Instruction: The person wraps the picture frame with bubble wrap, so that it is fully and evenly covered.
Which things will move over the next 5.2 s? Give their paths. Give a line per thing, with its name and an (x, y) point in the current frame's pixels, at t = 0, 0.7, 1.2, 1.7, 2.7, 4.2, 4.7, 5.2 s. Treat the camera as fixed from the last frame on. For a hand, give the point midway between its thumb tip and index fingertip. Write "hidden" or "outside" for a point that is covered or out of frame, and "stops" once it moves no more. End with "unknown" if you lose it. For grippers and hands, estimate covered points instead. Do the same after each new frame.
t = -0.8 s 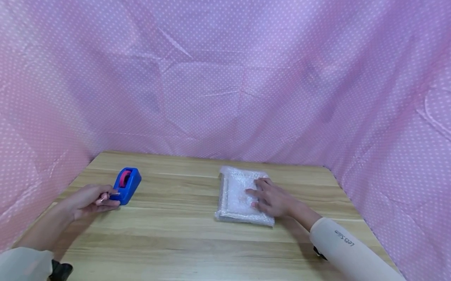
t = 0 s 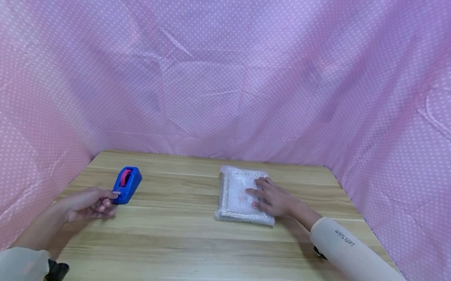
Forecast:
strip of clear tape: (117, 193) (116, 197) (117, 201) (129, 204) (182, 178) (236, 177) (241, 175) (238, 182)
left hand: (111, 201) (108, 207) (108, 211) (119, 215) (181, 180) (236, 178) (242, 176) (237, 185)

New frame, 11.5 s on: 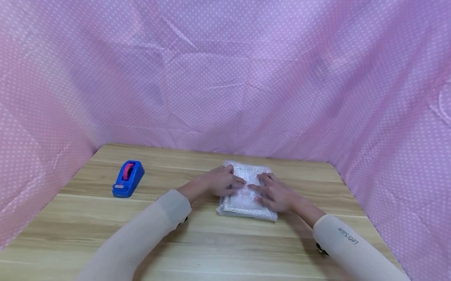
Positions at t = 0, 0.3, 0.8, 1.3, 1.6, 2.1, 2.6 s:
left hand: (241, 191) (242, 190) (238, 195) (235, 197) stops

